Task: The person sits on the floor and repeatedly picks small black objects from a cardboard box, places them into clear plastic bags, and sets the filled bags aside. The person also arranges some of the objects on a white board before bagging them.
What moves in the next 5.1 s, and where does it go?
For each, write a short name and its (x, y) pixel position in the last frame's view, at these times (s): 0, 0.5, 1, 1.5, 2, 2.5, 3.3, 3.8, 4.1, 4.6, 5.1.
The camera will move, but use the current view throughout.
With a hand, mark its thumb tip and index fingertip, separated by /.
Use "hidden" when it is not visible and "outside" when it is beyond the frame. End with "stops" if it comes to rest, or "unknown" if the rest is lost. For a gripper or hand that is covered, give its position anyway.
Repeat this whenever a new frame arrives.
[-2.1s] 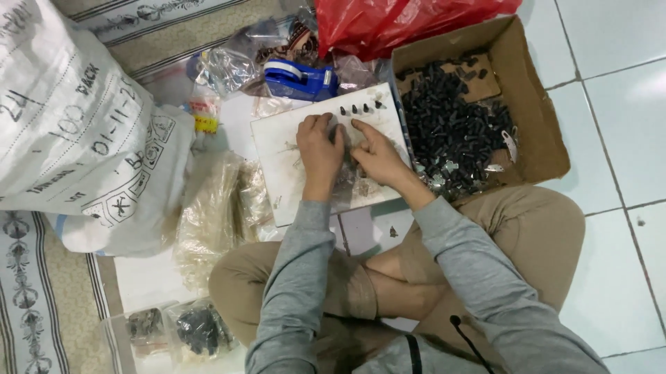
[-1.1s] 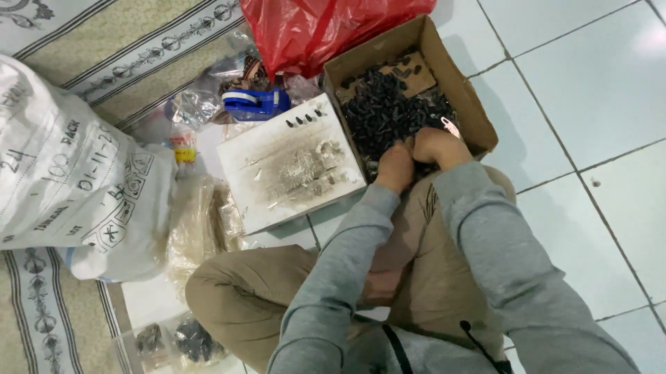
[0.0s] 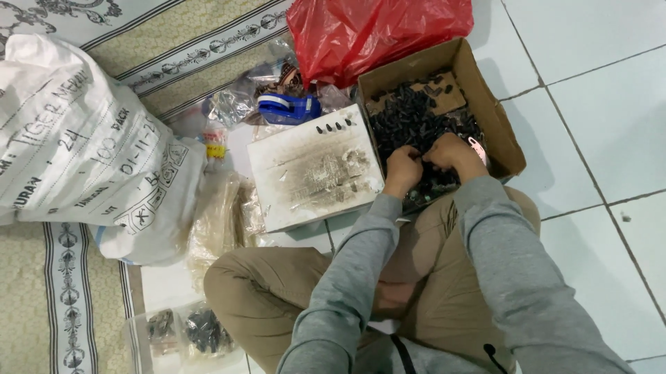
small black plastic piece: hidden hidden (328, 151) (316, 143) (327, 142) (326, 144) (326, 143) (328, 146) (325, 144) (327, 147) (308, 131)
left hand: (416, 156)/(417, 151) (414, 168)/(417, 167) (318, 152)/(323, 149) (298, 144)/(305, 142) (308, 144)/(312, 140) (306, 143)/(309, 138) (307, 142)/(311, 137) (309, 144)/(312, 138) (308, 143)/(312, 136) (313, 153)/(313, 141) (299, 136)/(296, 127)
right hand: (426, 159)/(431, 163) (432, 151)/(435, 154) (375, 139)/(371, 136) (322, 139)/(320, 141) (323, 140)/(320, 140) (316, 142)/(314, 145) (320, 139)/(318, 139) (320, 145)/(318, 150) (317, 139)/(315, 143) (320, 146)/(319, 146) (310, 160)/(308, 136)

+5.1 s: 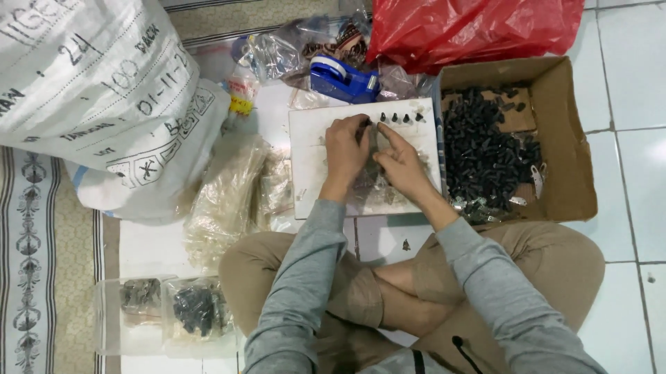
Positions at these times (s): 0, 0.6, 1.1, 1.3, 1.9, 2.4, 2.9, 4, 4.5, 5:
left hand: (368, 128)/(367, 117) (369, 125)/(369, 117) (367, 128)/(365, 114) (362, 135)/(358, 121) (484, 214)/(482, 219) (472, 196)/(474, 206) (476, 198)/(475, 203) (476, 187)/(473, 185) (467, 194)/(465, 200) (468, 180)/(465, 171)
right hand: (378, 160)/(378, 131) (373, 160)/(374, 124) (376, 161)/(377, 127) (381, 167)/(382, 134) (499, 209)/(503, 207) (488, 195)/(496, 198) (491, 200)/(499, 200) (493, 196)/(497, 194) (496, 202)/(499, 201) (486, 169)/(480, 164)

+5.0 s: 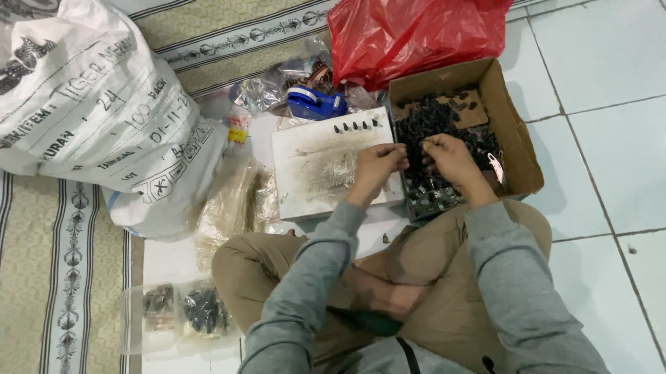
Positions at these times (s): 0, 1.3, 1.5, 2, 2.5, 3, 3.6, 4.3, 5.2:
small black plastic piece: (404, 151) (355, 153) (357, 154) (357, 153) (359, 153) (360, 151) (326, 135) (326, 129) (330, 127)
left hand: (404, 151)/(404, 145) (346, 150)/(346, 145) (345, 152)/(346, 147) (348, 149)/(348, 143) (349, 151)/(351, 147) (347, 155)/(350, 145) (321, 139)/(319, 131) (320, 133)/(319, 126) (322, 132)/(316, 123)
right hand: (426, 144)/(424, 142) (353, 150)/(349, 151) (355, 154)/(350, 156) (354, 151)/(351, 151) (359, 151)/(357, 153) (360, 149)/(360, 149) (334, 155)/(330, 136) (330, 161)/(327, 131) (332, 160)/(330, 135)

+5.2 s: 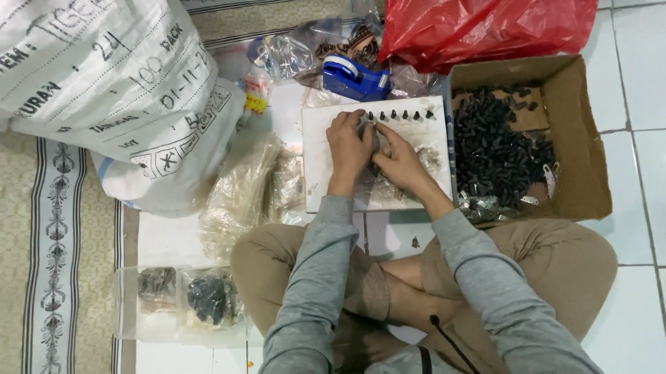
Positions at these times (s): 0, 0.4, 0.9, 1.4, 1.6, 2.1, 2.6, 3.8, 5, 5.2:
left hand: (370, 124)/(364, 112) (387, 147)/(383, 132) (498, 167)/(498, 168) (487, 166)/(493, 157) (492, 166)/(496, 162) (502, 162)/(502, 159) (498, 174)/(499, 171) (411, 152)/(412, 147) (418, 155)/(417, 146) (416, 156)/(416, 148)
right hand: (377, 158)/(377, 127) (404, 172)/(398, 155) (516, 186)/(523, 185) (512, 176)/(510, 174) (517, 178)/(517, 181) (512, 165)/(514, 170) (509, 168)/(509, 177) (432, 148)/(427, 146) (433, 150)/(428, 153) (431, 151)/(425, 152)

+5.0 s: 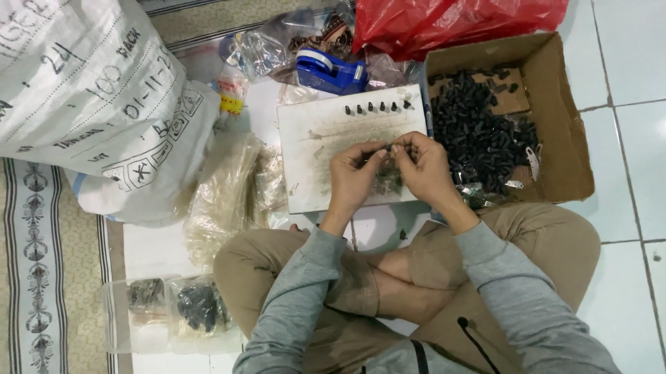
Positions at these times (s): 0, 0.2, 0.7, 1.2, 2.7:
small black plastic piece: (388, 149) (388, 149) (385, 145) (385, 150) (336, 121)
left hand: (383, 151)/(381, 142) (382, 152)/(381, 144) (378, 146)/(378, 139) (380, 152)/(380, 143) (333, 127)/(332, 119)
right hand: (397, 145)/(392, 148) (394, 146)/(389, 147) (393, 144)/(389, 144) (392, 148)/(389, 152) (348, 145)/(340, 121)

